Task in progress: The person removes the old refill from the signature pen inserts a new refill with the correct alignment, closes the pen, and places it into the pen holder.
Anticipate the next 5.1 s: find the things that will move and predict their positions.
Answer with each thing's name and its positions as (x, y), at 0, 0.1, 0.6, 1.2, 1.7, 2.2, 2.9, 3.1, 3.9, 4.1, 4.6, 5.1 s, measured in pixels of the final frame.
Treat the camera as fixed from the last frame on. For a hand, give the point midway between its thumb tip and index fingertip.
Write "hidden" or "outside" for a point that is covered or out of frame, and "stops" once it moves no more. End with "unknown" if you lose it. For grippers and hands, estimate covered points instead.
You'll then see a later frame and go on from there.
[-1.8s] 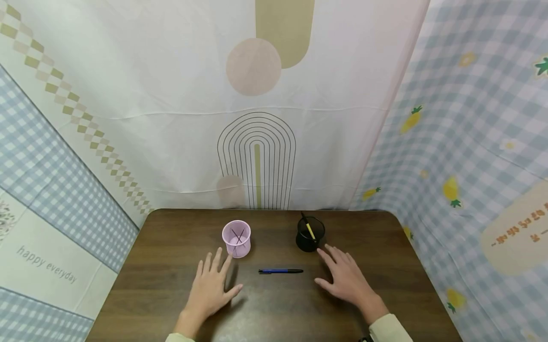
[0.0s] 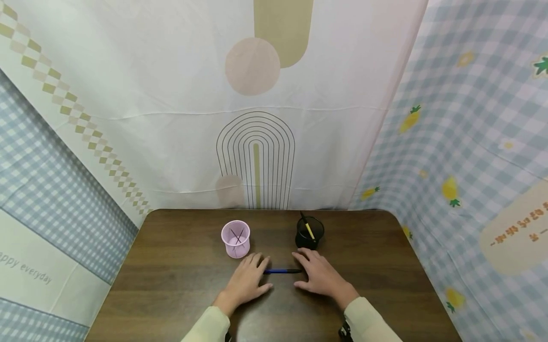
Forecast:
blue pen with black grip: (281, 272) (281, 272) (281, 272) (281, 272) (281, 272) (282, 271) (282, 271) (283, 270) (284, 260) (285, 257) (286, 253) (287, 245)
left hand: (273, 270) (274, 270) (278, 270) (276, 272) (275, 273) (274, 271) (275, 270) (276, 269) (276, 259) (277, 257) (280, 253) (281, 244)
right hand: (295, 268) (294, 268) (292, 269) (291, 271) (290, 271) (291, 272) (292, 271) (292, 269) (293, 260) (293, 258) (295, 254) (298, 246)

